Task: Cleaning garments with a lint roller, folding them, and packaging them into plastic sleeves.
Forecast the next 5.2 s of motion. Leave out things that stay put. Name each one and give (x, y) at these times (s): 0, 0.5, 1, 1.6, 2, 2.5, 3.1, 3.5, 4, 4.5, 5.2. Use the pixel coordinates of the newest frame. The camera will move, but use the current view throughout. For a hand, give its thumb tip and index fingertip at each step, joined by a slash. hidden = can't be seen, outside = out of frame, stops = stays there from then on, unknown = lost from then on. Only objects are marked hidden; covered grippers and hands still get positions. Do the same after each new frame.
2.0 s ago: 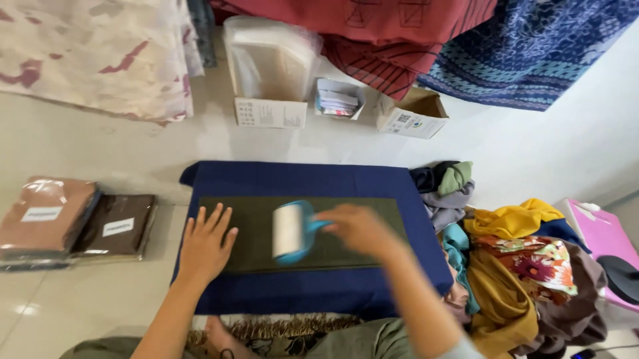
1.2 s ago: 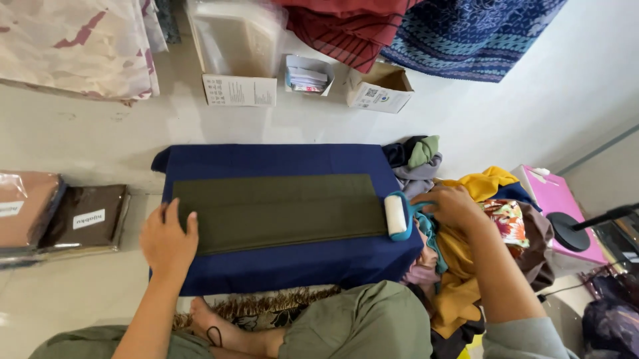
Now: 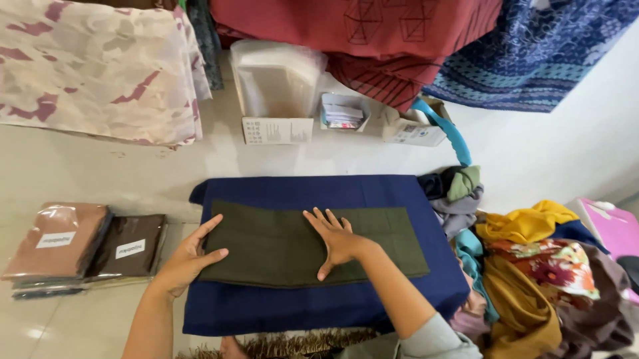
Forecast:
olive green cloth: (310, 246) (330, 237) (367, 241) (369, 240) (382, 244) (379, 248) (368, 247) (330, 189) (314, 264) (312, 233) (310, 239)
left hand: (225, 256)/(225, 217) (332, 214)/(323, 167) (426, 249)/(409, 217) (354, 249)/(346, 228) (323, 244)/(324, 241) (339, 277)/(319, 277) (331, 197)/(320, 187) (291, 213)/(295, 201) (284, 320)/(281, 306) (279, 217)/(269, 218) (289, 224)/(271, 221)
right hand: (325, 281)/(308, 212) (333, 263)/(339, 209) (443, 241)/(423, 235) (404, 247)/(408, 224) (336, 224)/(331, 214) (343, 226)/(337, 216) (406, 207)/(413, 187) (391, 213)/(380, 208) (365, 314)/(362, 303) (343, 213)/(348, 213) (333, 219)/(344, 219)

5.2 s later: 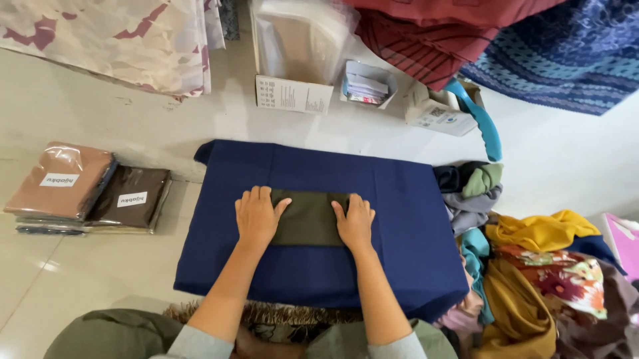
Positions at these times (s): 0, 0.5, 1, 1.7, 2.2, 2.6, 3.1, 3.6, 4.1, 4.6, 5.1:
olive green cloth: (308, 218) (322, 212) (320, 239) (309, 234) (334, 244) (359, 239) (358, 236) (360, 237) stops
clear plastic sleeve: hidden hidden hidden hidden hidden hidden hidden (289, 35) (273, 79) (300, 223) (290, 234)
left hand: (288, 201)/(269, 195) (295, 207)/(285, 186) (294, 241)/(288, 237) (296, 223)/(283, 221) (319, 197)/(320, 197) (276, 37)/(271, 8) outside outside (242, 94)/(236, 102) (288, 259)/(288, 256) (258, 218)/(265, 210)
right hand: (333, 202)/(345, 203) (356, 217)/(367, 207) (357, 250)/(356, 247) (312, 225)/(315, 215) (340, 242)/(346, 226) (365, 233)/(371, 222) (367, 231)/(372, 222) (368, 232)/(372, 224) (371, 232)/(377, 223) stops

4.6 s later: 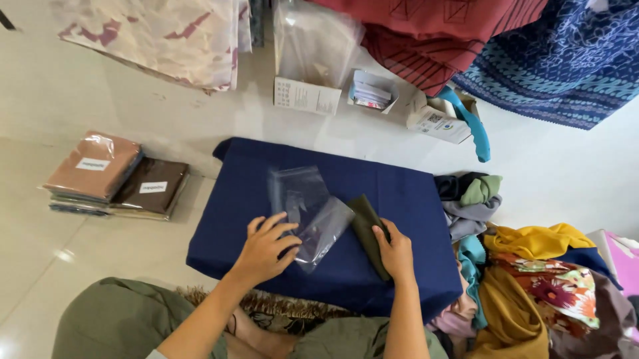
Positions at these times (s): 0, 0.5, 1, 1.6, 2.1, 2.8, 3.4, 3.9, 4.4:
olive green cloth: (369, 233) (367, 234) (369, 237) (356, 249) (357, 249) (350, 250) (348, 251) (344, 250) (342, 242)
clear plastic sleeve: (308, 214) (298, 225) (281, 220) (278, 211) (282, 207) (287, 209) (288, 216) (289, 220) (302, 217)
left hand: (295, 247)/(295, 244) (269, 208)/(276, 202) (270, 227)/(289, 222) (311, 226)/(313, 219) (316, 214)/(316, 211) (324, 220)/(326, 216) (326, 220)/(326, 216) (327, 227)/(327, 222) (299, 219)/(295, 212)
right hand: (376, 227)/(377, 222) (376, 226)/(377, 221) (382, 228)/(382, 222) (362, 242)/(362, 231) (363, 243)/(362, 231) (355, 247)/(355, 234) (355, 248)/(355, 232) (350, 249)/(351, 232) (353, 241)/(352, 225)

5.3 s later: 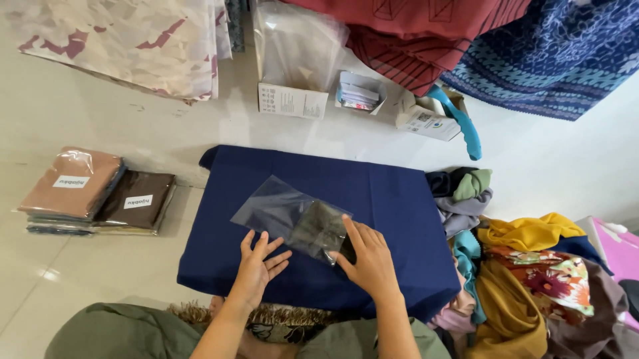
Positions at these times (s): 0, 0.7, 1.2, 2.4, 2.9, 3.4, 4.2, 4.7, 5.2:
olive green cloth: (327, 235) (332, 244) (305, 226) (284, 224) (282, 221) (300, 208) (298, 229) stops
clear plastic sleeve: (293, 220) (290, 221) (290, 223) (293, 229) (293, 224) (317, 210) (309, 228) stops
left hand: (262, 236)/(253, 232) (333, 239)/(332, 215) (330, 240)/(328, 217) (275, 215)/(271, 193) (258, 191)/(264, 180) (258, 232)/(262, 223) (293, 233)/(283, 207) (248, 216)/(249, 202) (246, 215)/(248, 204)
right hand: (331, 253)/(345, 217) (337, 280)/(333, 244) (318, 270)/(320, 264) (347, 248)/(349, 246) (352, 218)/(354, 217) (374, 239)/(375, 237) (312, 237)/(332, 214) (373, 111)/(371, 94) (370, 99)/(373, 91)

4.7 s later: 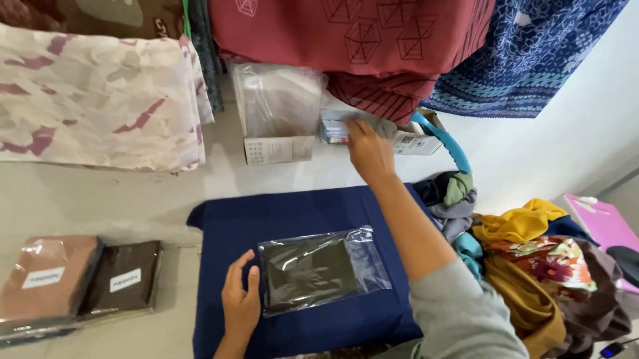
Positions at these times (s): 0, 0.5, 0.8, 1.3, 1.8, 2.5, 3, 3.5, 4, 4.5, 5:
olive green cloth: (308, 273) (308, 273) (308, 273) (305, 272) (309, 275) (300, 270) (297, 272) (303, 269) (303, 272) (301, 270) (333, 222)
clear plastic sleeve: (323, 270) (323, 270) (323, 270) (321, 270) (319, 273) (307, 269) (304, 270) (316, 267) (317, 268) (315, 265) (344, 208)
white brand label card: hidden hidden (372, 198) (371, 235) (357, 259) (325, 261) (317, 264) (312, 270) (312, 270) (306, 269) (338, 232)
left hand: (255, 271)/(252, 256) (252, 270)/(251, 257) (255, 272)/(255, 261) (266, 272)/(262, 260) (270, 275)/(265, 262) (279, 280)/(275, 272) (279, 282)/(274, 273) (281, 282)/(274, 272) (286, 281)/(278, 266) (333, 240)/(325, 238) (335, 194)/(333, 189)
right hand: (355, 141)/(350, 126) (350, 132)/(351, 123) (377, 200)/(380, 201) (375, 238)/(377, 239) (363, 258)/(363, 259) (334, 258)/(333, 262) (324, 263)/(328, 263) (360, 253)/(350, 256) (377, 278)/(382, 257) (383, 272)/(383, 263) (380, 218)/(380, 209)

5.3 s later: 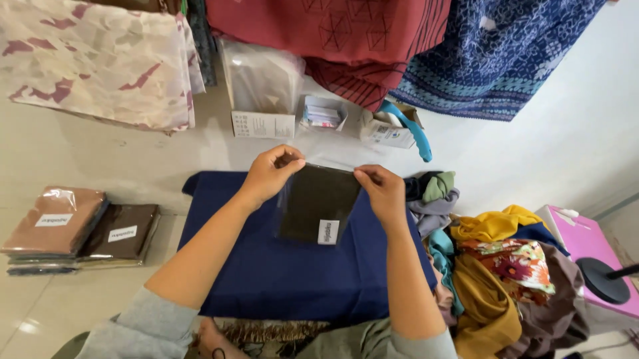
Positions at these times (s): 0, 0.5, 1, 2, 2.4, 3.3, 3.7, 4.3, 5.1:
olive green cloth: (318, 203) (305, 227) stops
clear plastic sleeve: (319, 196) (308, 236) stops
left hand: (303, 162)/(303, 159) (283, 254)/(281, 251) (274, 273)/(276, 271) (290, 247)/(288, 226) (310, 228)/(296, 209) (305, 231)/(299, 210) (305, 229)/(298, 211) (306, 230)/(298, 211) (301, 223)/(298, 208)
right hand: (357, 173)/(358, 171) (344, 251)/(333, 252) (338, 271)/(335, 267) (334, 254)/(335, 257) (336, 248)/(343, 239) (307, 222)/(312, 207) stops

